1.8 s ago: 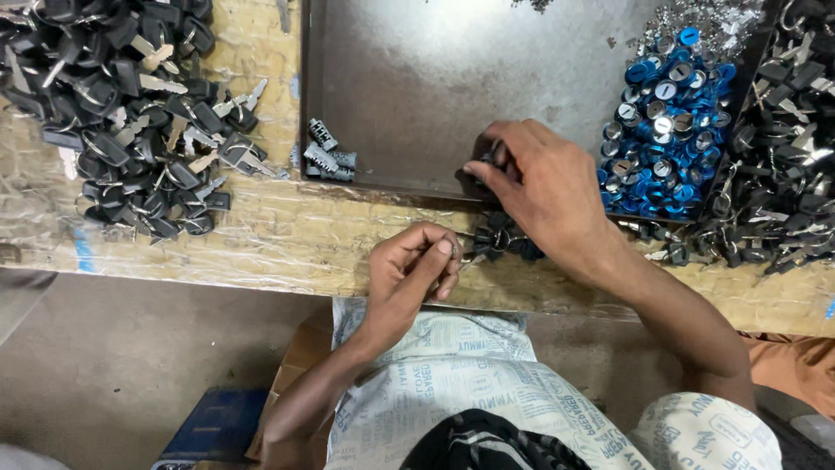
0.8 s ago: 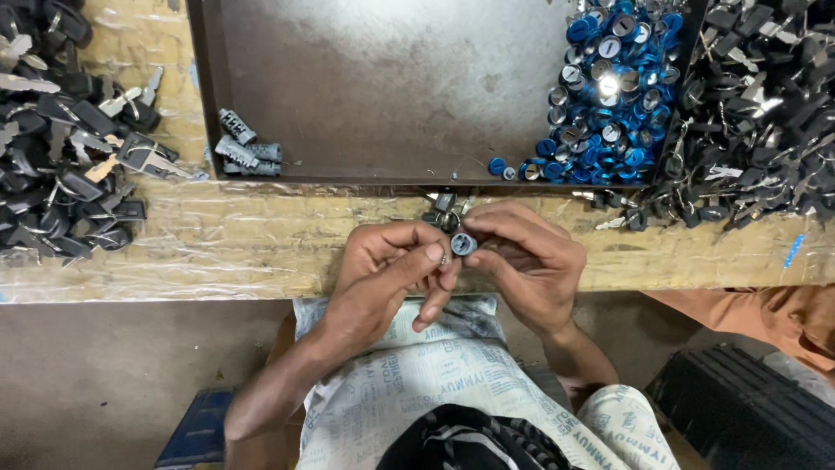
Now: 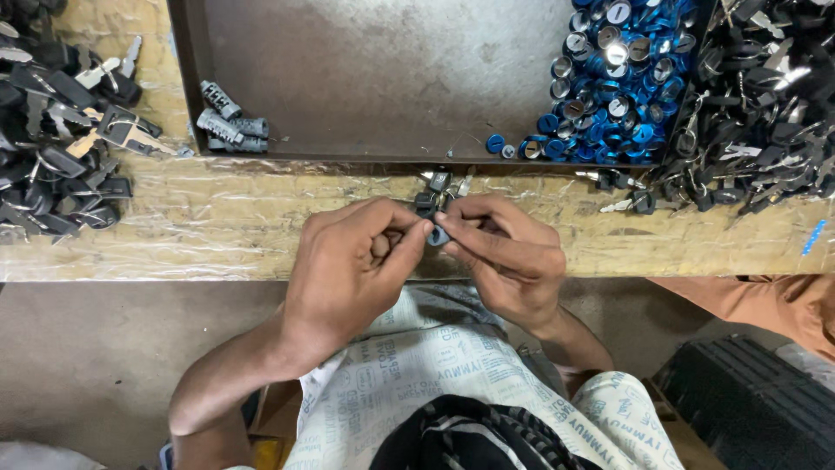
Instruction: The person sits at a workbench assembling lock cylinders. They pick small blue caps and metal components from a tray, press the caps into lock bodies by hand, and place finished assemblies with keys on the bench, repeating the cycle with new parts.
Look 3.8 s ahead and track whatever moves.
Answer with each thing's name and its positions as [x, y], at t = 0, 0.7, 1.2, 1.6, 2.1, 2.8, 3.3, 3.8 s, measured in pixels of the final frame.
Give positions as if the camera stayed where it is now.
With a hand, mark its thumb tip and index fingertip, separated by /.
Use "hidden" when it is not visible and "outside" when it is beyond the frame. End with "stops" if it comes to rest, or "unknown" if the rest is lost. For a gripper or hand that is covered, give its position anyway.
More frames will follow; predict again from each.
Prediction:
grey lock cylinder: [438, 236] [420, 243] [375, 228] [392, 226] [392, 216] [433, 253] [394, 256] [358, 258]
blue lock cap: hidden hidden hidden [481, 91] [474, 82] [447, 249] [401, 252] [360, 254]
left hand: [422, 231]/[413, 230] [401, 252]/[389, 242] [370, 234]/[367, 217] [392, 232]/[390, 220] [394, 218]/[394, 206] [420, 249]/[415, 240] [415, 299]/[427, 282] [355, 251]/[353, 238]
right hand: [444, 242]/[440, 217] [401, 278]/[430, 244] [577, 139]/[574, 113] [515, 103]/[502, 72] [510, 108]/[475, 71] [444, 260]/[457, 243] [416, 311]/[440, 286] [463, 262]/[469, 248]

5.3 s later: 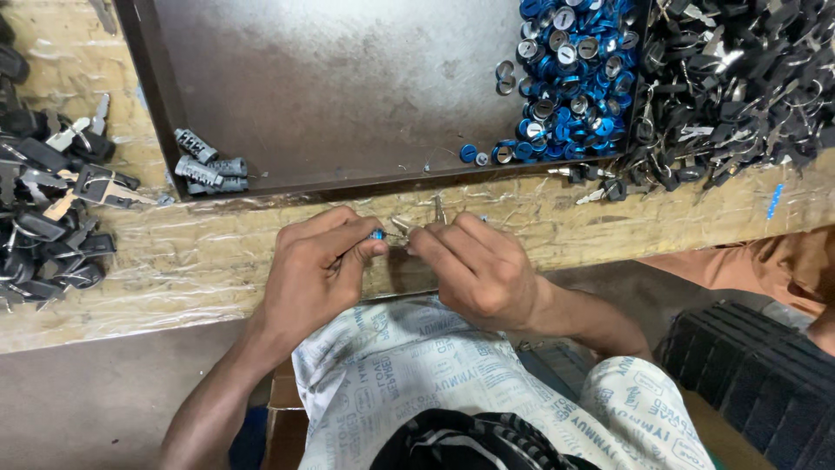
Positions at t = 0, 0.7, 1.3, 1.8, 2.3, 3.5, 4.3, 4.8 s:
bunch of black-headed keys: [420, 235] [408, 244] [410, 217] stops
grey lock cylinder: [373, 236] [375, 215] [376, 196] stops
blue lock cap: [378, 235] [386, 215] [393, 197] stops
left hand: [380, 245]/[382, 226] [403, 239]/[399, 216] [372, 218]/[373, 208] [361, 214]/[368, 211] [363, 216]/[363, 210] [418, 238]/[412, 233] [388, 224]/[392, 224] [376, 232]/[383, 234]
right hand: [450, 252]/[419, 229] [430, 228]/[409, 211] [486, 20]/[486, 11] [384, 91]/[382, 77] unknown

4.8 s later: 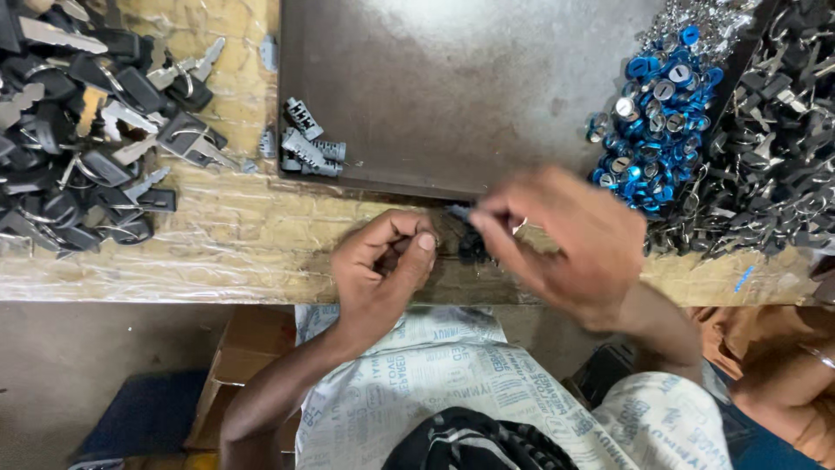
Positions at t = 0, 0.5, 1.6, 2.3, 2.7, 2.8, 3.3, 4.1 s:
left hand: [427, 239]/[431, 242] [456, 268]/[457, 265] [456, 263]/[456, 260] [444, 257]/[453, 258] [446, 261]/[456, 263] [446, 263]/[456, 263] [439, 258]/[448, 250] [401, 239]/[404, 245]
right hand: [474, 209]/[489, 196] [480, 276]/[494, 264] [480, 260]/[478, 249] [469, 268]/[482, 267] [474, 276]/[486, 275] [474, 274]/[486, 273] [450, 265]/[470, 254] [383, 173]/[382, 143]

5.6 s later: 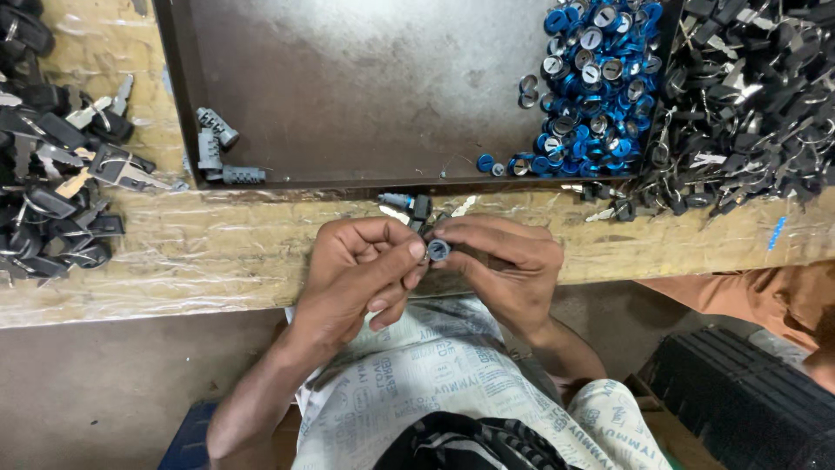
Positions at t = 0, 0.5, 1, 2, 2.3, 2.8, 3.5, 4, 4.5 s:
grey lock cylinder: [437, 249] [439, 246] [436, 244] [378, 232] [383, 227] [371, 224] [408, 292] [416, 298] [347, 267]
blue lock cap: hidden hidden hidden hidden hidden [523, 54] [413, 289] [414, 295] [351, 265]
blue lock cap: hidden hidden hidden hidden [522, 27] [497, 25] stops
left hand: [413, 248]/[419, 264] [416, 247]/[415, 253] [417, 244]/[411, 255] [370, 233]/[371, 223] [376, 232]/[377, 219] [367, 226]/[365, 209] [404, 291]/[397, 271] [415, 294]/[430, 288] [354, 263]/[352, 250]
right hand: [442, 255]/[446, 232] [438, 248]/[455, 233] [437, 250]/[452, 238] [529, 94]/[542, 73] [539, 68]/[525, 40] [518, 80]/[527, 63] [419, 326]/[434, 282] [418, 304]/[426, 299] [440, 285]/[434, 240]

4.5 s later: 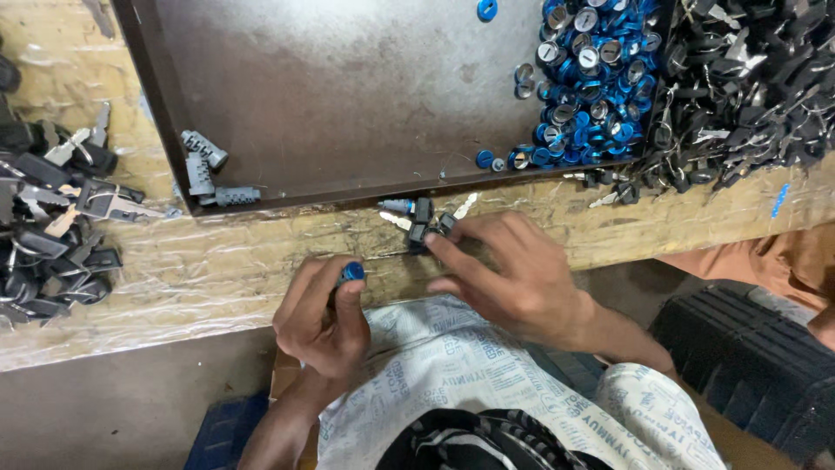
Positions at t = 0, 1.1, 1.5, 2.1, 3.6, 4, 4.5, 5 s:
bunch of black-headed keys: [431, 226] [433, 274] [439, 250] [431, 261] [428, 312] [418, 318] [439, 219] [439, 219]
grey lock cylinder: [350, 274] [387, 273] [377, 256] [380, 257] [398, 307] [403, 277] [409, 244] [404, 237]
blue lock cap: [354, 270] [394, 271] [383, 255] [386, 255] [407, 309] [412, 274] [418, 237] [414, 229]
left hand: [357, 268]/[353, 254] [395, 271]/[396, 258] [369, 260]/[373, 233] [374, 266]/[388, 243] [376, 274]/[372, 303] [388, 266]/[383, 301] [418, 243]/[388, 239] [374, 226]/[371, 236]
right hand: [445, 282]/[436, 239] [438, 280]/[433, 262] [427, 250]/[416, 237] [421, 256]/[414, 242] [412, 293]/[431, 311] [407, 299]/[410, 300] [504, 10]/[515, 15] [459, 62]/[475, 52]

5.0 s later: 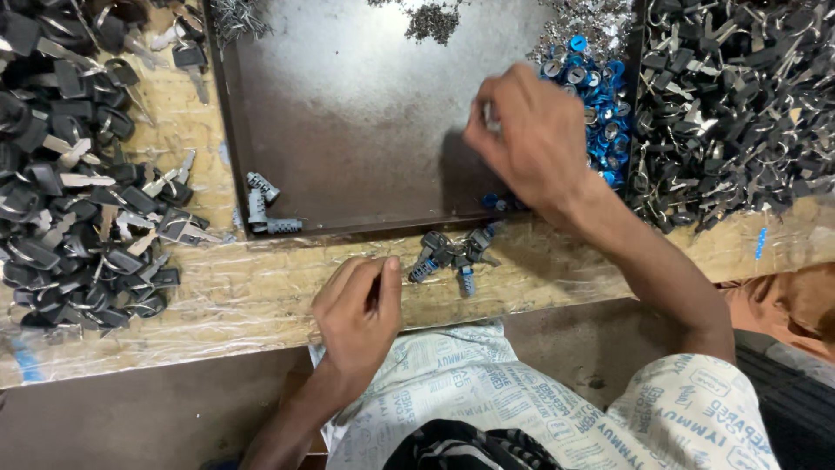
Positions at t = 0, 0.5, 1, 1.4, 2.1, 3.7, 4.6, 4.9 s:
left hand: [392, 262]/[390, 271] [383, 261]/[386, 251] [381, 256]/[380, 255] [384, 253]/[386, 255] [406, 265]/[410, 264] [396, 254]/[396, 259] [418, 279]/[429, 271] [415, 275]/[420, 270]
right hand: [467, 128]/[480, 120] [392, 189]/[383, 174] [335, 54]/[336, 41] [343, 57]/[342, 45] [425, 255]/[422, 253] [291, 30]/[299, 23] [431, 278]/[440, 279] [434, 279]/[433, 264]

